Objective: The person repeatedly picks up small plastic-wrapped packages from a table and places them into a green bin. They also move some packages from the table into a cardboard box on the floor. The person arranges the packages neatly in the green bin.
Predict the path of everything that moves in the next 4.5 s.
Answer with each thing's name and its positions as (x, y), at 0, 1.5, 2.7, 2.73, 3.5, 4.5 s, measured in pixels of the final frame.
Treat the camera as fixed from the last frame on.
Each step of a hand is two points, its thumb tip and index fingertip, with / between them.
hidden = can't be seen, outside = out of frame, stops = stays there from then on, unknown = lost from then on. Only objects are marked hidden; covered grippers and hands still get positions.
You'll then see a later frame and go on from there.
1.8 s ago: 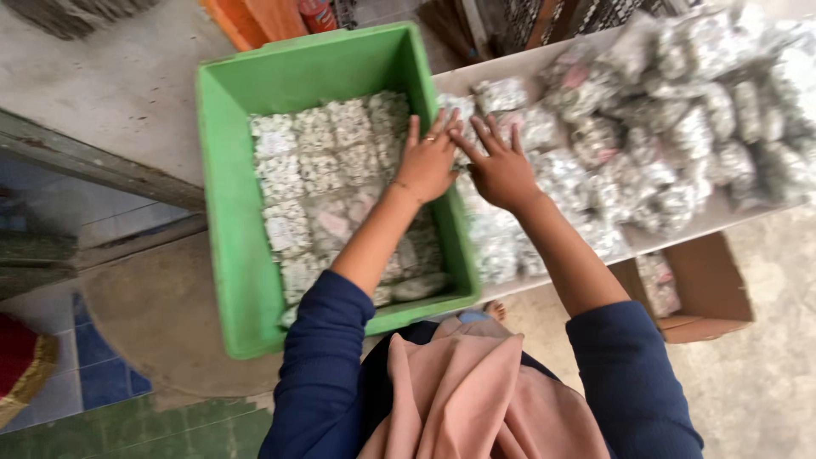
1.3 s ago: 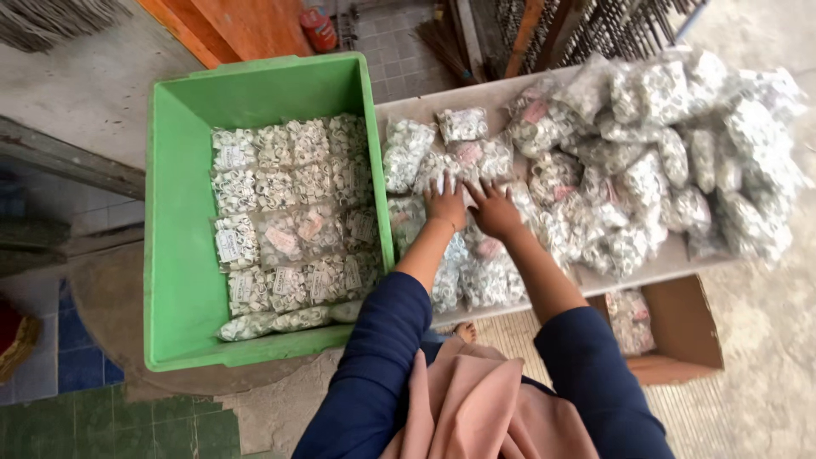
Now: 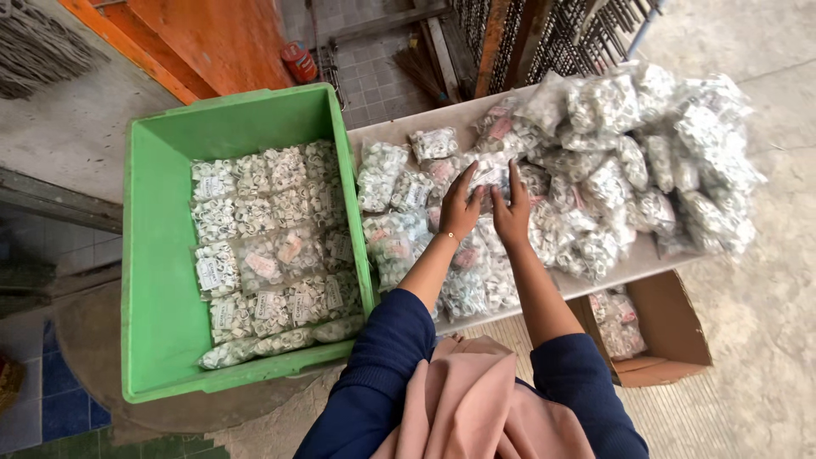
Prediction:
small clear bag of white clips: (491, 175) (269, 227) (316, 236) (316, 236) (316, 238) hidden
left hand: (488, 180)/(484, 150) (275, 257)/(244, 212) (304, 256)/(308, 220) (305, 256)/(309, 219) (309, 260)/(316, 218) (363, 224)/(350, 160)
right hand: (493, 187)/(514, 153) (282, 251)/(269, 209) (292, 263)/(307, 225) (293, 263)/(308, 225) (293, 262)/(313, 224) (372, 211)/(353, 176)

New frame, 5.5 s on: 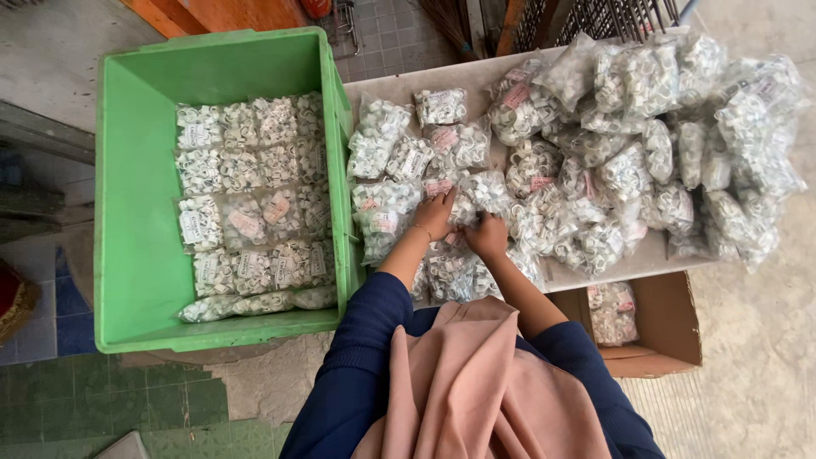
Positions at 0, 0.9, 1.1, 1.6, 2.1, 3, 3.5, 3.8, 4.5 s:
bag of white clips with pink label: (469, 210) (531, 185) (558, 225) (623, 302) (690, 344) (619, 314) stops
clear bag of white rings: hidden hidden hidden hidden hidden hidden (500, 299) (449, 283) (446, 250)
left hand: (462, 231)/(462, 184) (539, 210)/(527, 154) (573, 277)/(594, 223) (695, 380)/(736, 331) outside (772, 369)/outside (522, 278)/(521, 222) (450, 314)/(459, 256) (445, 268)/(467, 222)
right hand: (455, 225)/(474, 212) (532, 213)/(565, 183) (575, 251)/(608, 228) (701, 350)/(753, 346) outside (780, 334)/(813, 327) (505, 260)/(514, 225) (433, 293)/(434, 255) (426, 259)/(439, 215)

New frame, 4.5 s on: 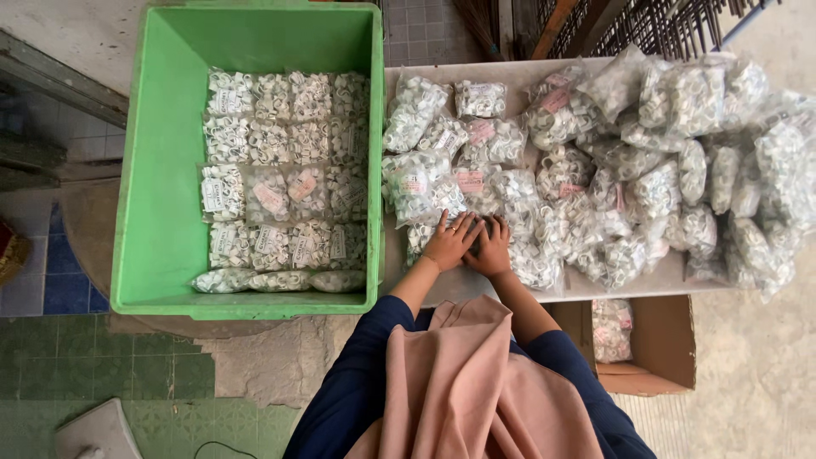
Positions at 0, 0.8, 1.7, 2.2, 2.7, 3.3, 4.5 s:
clear bag of white rings: (469, 242) (497, 174) (315, 188) (188, 218) (183, 241) (205, 246) (226, 237)
left hand: (465, 261)/(495, 217) (501, 186)/(467, 148) (321, 174)/(294, 152) (206, 199)/(179, 177) (210, 254)/(187, 206) (204, 247)/(209, 224) (341, 146)/(335, 103)
right hand: (449, 250)/(468, 206) (500, 176)/(530, 144) (328, 177)/(322, 144) (188, 208)/(198, 157) (166, 232)/(171, 200) (210, 271)/(198, 243) (353, 167)/(335, 133)

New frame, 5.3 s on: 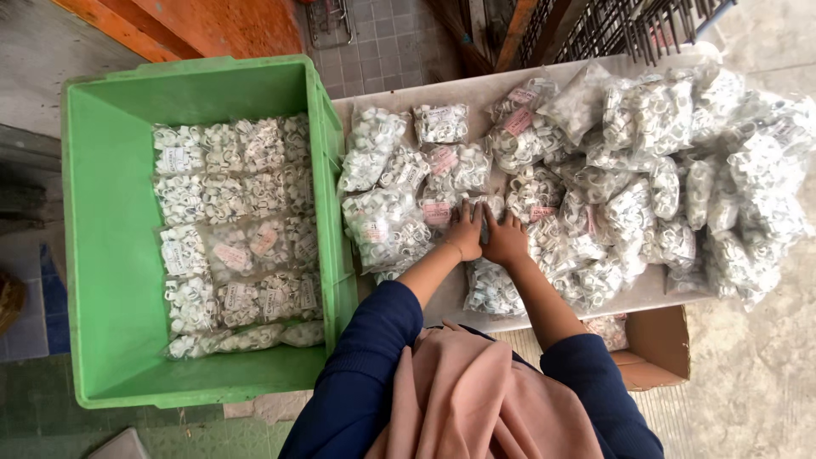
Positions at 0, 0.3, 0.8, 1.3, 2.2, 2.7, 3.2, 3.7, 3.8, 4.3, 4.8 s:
bag of large white clips with pink label: (482, 213) (479, 215) (460, 192) (441, 226) (487, 323) (652, 414) outside (771, 427) (768, 422) (612, 324) (612, 324)
left hand: (477, 250)/(482, 203) (485, 227)/(459, 207) (476, 205)/(455, 194) (395, 203)/(411, 201) (472, 335)/(478, 278) (651, 432)/(662, 361) outside outside outside/(812, 425) (707, 375)/(741, 322) (489, 283)/(467, 235)
right hand: (470, 248)/(479, 201) (475, 235)/(486, 202) (460, 235)/(487, 198) (434, 248)/(454, 213) (481, 332)/(564, 332) (652, 416)/(682, 404) outside (770, 444)/(787, 444) (764, 442)/(777, 442) (691, 350)/(708, 340) (475, 276)/(485, 250)

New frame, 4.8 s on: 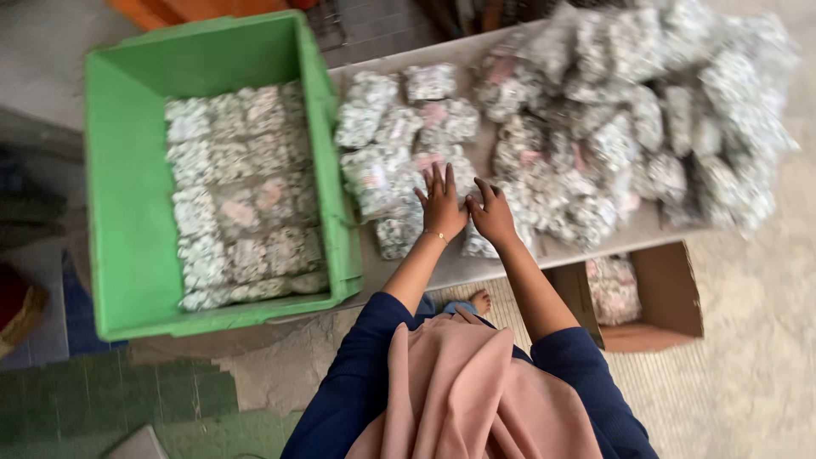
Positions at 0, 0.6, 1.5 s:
bag of white clips with white label: (405, 194) (395, 184) (415, 167)
left hand: (476, 198)/(452, 153) (363, 195)/(351, 193) (366, 189)/(360, 175)
right hand: (462, 192)/(471, 171) (352, 195)/(371, 183) (374, 187)/(388, 142)

